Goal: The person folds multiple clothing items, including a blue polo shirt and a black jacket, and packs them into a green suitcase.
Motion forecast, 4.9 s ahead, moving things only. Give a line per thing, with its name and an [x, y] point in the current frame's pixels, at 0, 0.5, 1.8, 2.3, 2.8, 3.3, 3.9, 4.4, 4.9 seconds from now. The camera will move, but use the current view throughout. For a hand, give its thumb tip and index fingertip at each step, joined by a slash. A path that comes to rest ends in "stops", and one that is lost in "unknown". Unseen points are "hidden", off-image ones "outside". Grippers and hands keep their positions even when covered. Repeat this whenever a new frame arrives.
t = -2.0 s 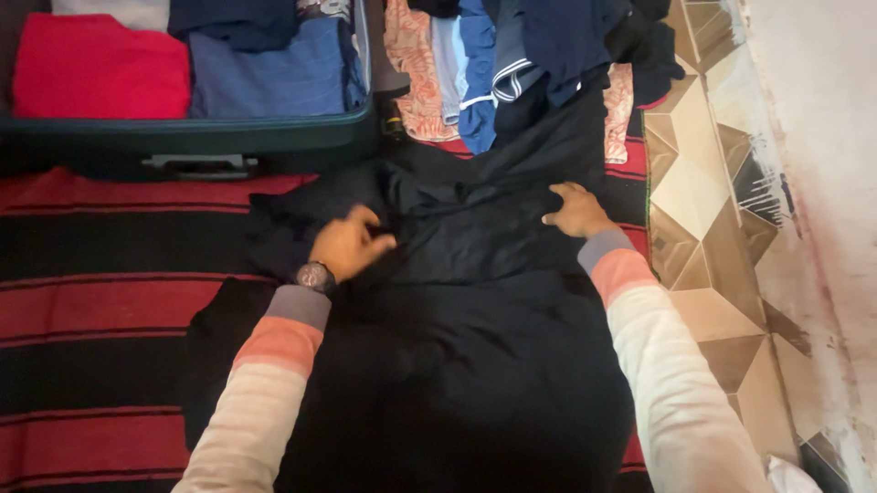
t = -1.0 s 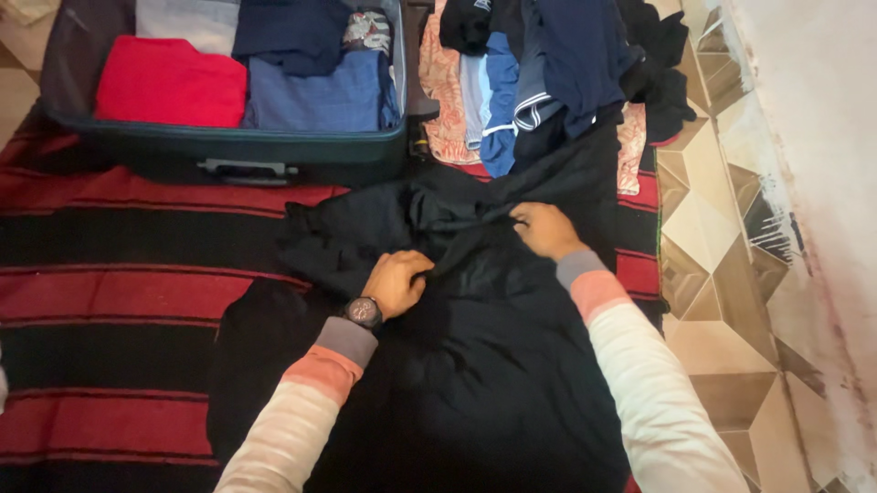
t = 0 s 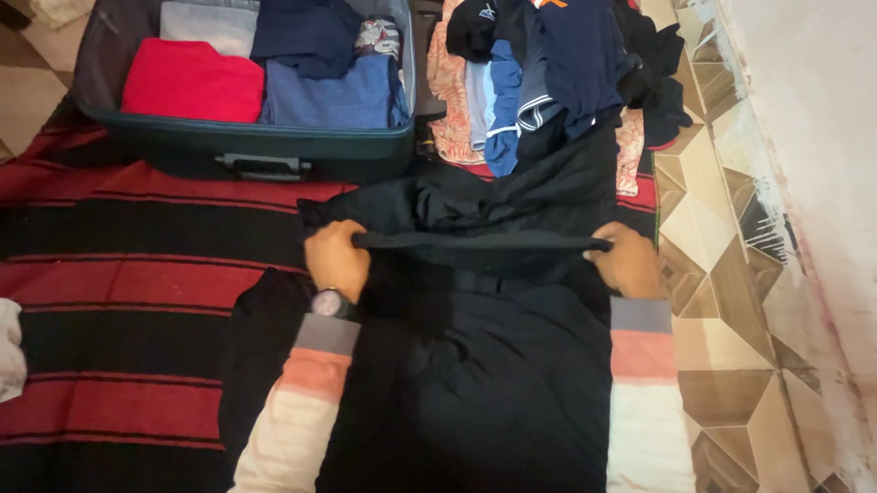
black jacket: [480, 236] [466, 251] [468, 244] [475, 249] [481, 251] [472, 271] [457, 272] stops
left hand: [355, 242]/[362, 232] [311, 302]/[322, 290] [396, 239]/[369, 193] [414, 262]/[403, 224] [403, 259]/[404, 248] [412, 301]/[404, 297] [407, 260]/[411, 214] [401, 235]/[391, 182] [409, 246]/[397, 196]
right hand: [591, 255]/[599, 246] [555, 303]/[570, 306] [515, 224]/[525, 169] [585, 244]/[612, 231] [598, 271]/[614, 250] [620, 274]/[629, 269] [519, 269]/[520, 249] [498, 269]/[503, 249] [499, 256]/[505, 253]

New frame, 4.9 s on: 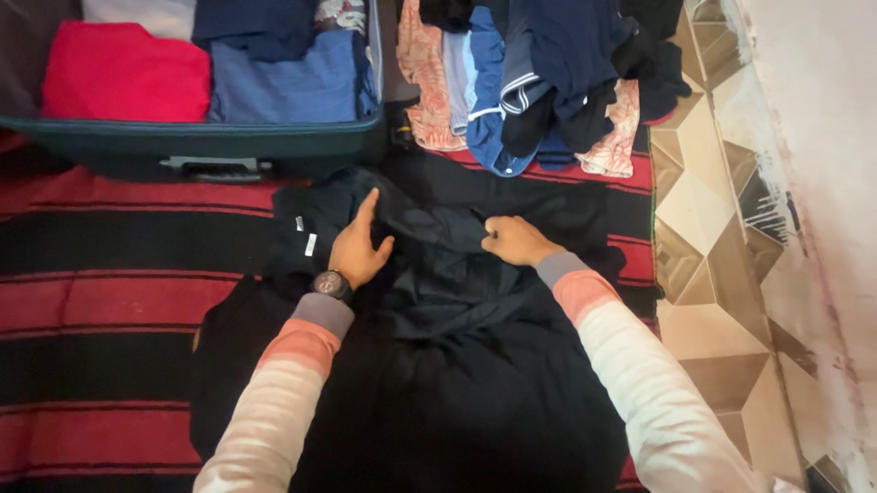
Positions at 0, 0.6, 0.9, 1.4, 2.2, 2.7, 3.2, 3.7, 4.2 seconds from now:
black jacket: [441, 257] [454, 247] [447, 254] [459, 228] [441, 235] [441, 236] stops
left hand: [390, 240]/[371, 187] [387, 253]/[381, 220] [385, 258]/[384, 237] [378, 247]/[374, 227] [365, 228]/[363, 224] [369, 238]/[353, 231] [360, 240]/[352, 237] [333, 234]/[332, 231] [380, 289]/[368, 270]
right hand: [488, 243]/[494, 239] [532, 196]/[526, 193] [498, 258]/[490, 251] [560, 212]/[558, 213] [489, 246]/[488, 230] [485, 252]/[485, 236] [472, 262]/[471, 235] [465, 277]/[464, 268] [474, 284]/[475, 273]

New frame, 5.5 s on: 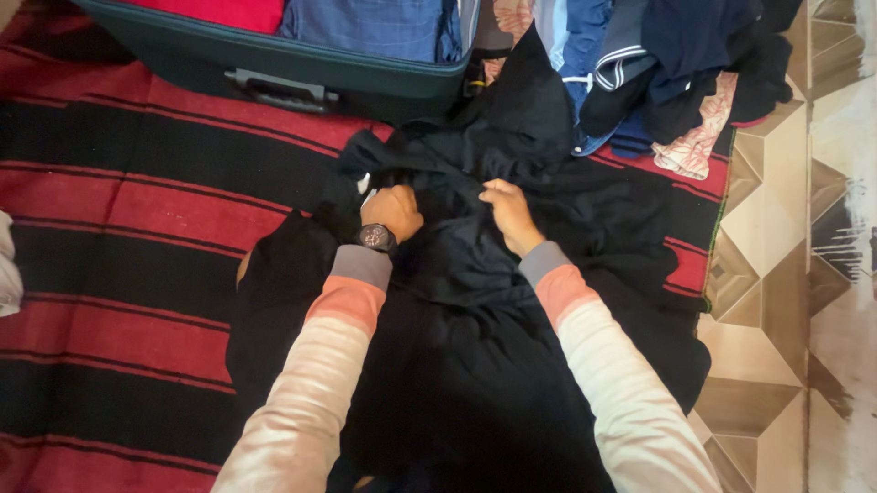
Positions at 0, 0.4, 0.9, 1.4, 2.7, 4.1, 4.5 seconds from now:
black jacket: [486, 208] [485, 212] [495, 202] [497, 183] [486, 179] [501, 186] [498, 188]
left hand: [415, 209]/[412, 206] [425, 192]/[413, 148] [355, 159]/[361, 150] [372, 154]/[378, 153] [420, 187]/[411, 159] [454, 207]/[453, 196] [452, 201]/[448, 192]
right hand: [481, 194]/[477, 191] [479, 187]/[474, 187] [421, 231]/[421, 212] [452, 199]/[449, 195] [453, 212]/[458, 201] [467, 195]/[469, 191] [468, 197]/[465, 196]

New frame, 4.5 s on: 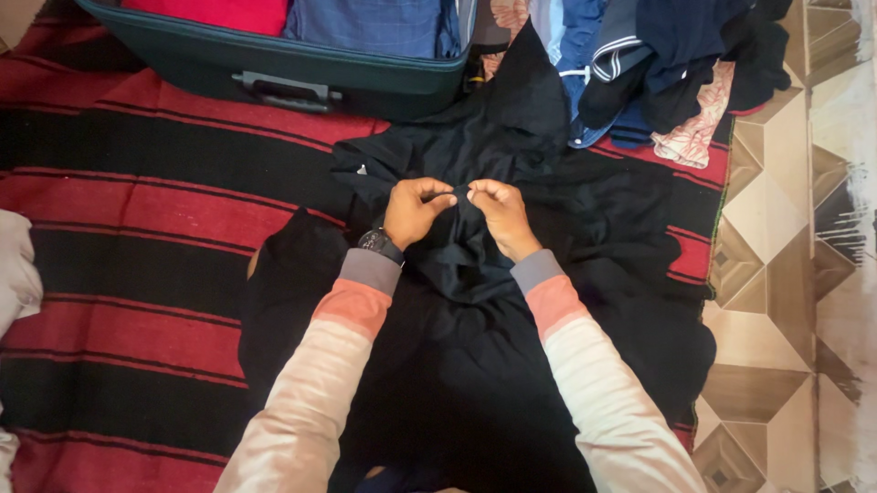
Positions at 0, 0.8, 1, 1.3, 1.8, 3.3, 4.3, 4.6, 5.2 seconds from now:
left hand: [454, 199]/[450, 190] [443, 189]/[446, 184] [445, 192]/[448, 188] [447, 192]/[448, 189] [446, 192]/[449, 190] [447, 186]/[446, 183] [440, 178]/[440, 181] [447, 187]/[444, 188] [443, 187]/[441, 187]
right hand: [470, 195]/[467, 193] [446, 205]/[455, 191] [450, 204]/[460, 198] [455, 201]/[467, 202] stops

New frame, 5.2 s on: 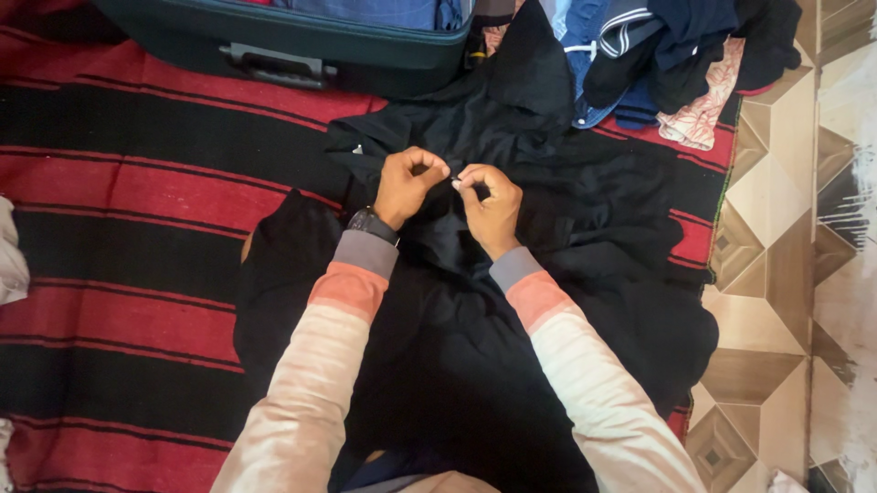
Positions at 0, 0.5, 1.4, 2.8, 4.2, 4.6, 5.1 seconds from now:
left hand: [445, 169]/[442, 169] [447, 169]/[444, 172] [448, 174]/[447, 177] [446, 175]/[439, 145] [439, 166]/[442, 172] [439, 167]/[442, 175] [442, 171]/[446, 182]

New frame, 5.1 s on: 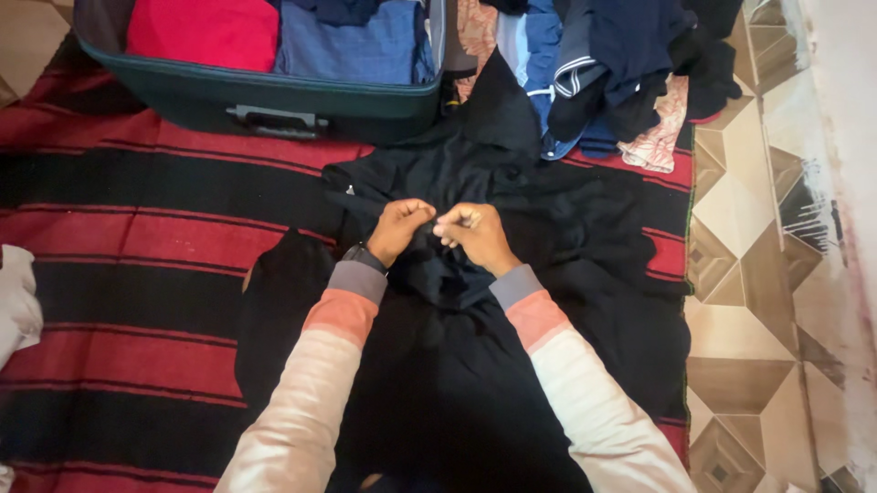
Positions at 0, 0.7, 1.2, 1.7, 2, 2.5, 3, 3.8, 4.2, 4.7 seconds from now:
black jacket: [482, 203] [483, 206] [502, 212] [504, 213] [498, 216] [512, 210] [520, 202] [532, 218] [523, 214] [517, 208]
left hand: [430, 210]/[434, 220] [394, 189]/[389, 193] [436, 207]/[416, 174] [437, 232]/[429, 225] [405, 205]/[377, 178] [388, 201]/[362, 174] [401, 196]/[380, 177] [465, 232]/[454, 224] [406, 210]/[399, 216] [418, 214]/[408, 217]
right hand: [440, 228]/[441, 225] [570, 204]/[578, 195] [611, 213]/[638, 186] [670, 201]/[674, 199] [660, 200]/[683, 187] [595, 229]/[599, 222] [506, 245]/[506, 213] [529, 198]/[549, 196] [526, 207]/[545, 204] [550, 196]/[570, 197]

